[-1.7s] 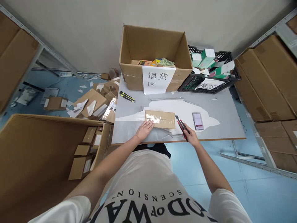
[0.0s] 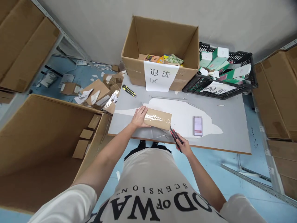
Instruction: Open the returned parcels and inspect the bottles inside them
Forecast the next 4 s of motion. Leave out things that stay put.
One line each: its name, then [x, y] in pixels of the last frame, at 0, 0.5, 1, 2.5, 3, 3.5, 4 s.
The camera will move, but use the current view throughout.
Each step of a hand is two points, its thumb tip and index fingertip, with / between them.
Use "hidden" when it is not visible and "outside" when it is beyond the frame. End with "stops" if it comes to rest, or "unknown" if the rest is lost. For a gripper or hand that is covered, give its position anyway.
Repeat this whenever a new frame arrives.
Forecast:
small taped cardboard parcel: [157, 119] [157, 119] [156, 119] [161, 115] [161, 114] [161, 115] [159, 113]
red and black utility knife: [176, 138] [184, 139] [177, 132] [174, 102] [176, 132] [171, 131] [179, 119]
left hand: [150, 125]/[149, 109] [151, 129]/[148, 109] [142, 109]/[141, 105] [150, 127]/[150, 125] [157, 96]/[158, 97] [159, 99]/[160, 99] [146, 103]/[146, 101]
right hand: [177, 139]/[176, 132] [185, 142]/[186, 134] [177, 134]/[177, 131] [172, 103]/[174, 101] [176, 133]/[176, 131] [173, 130]/[173, 130] [178, 119]/[179, 118]

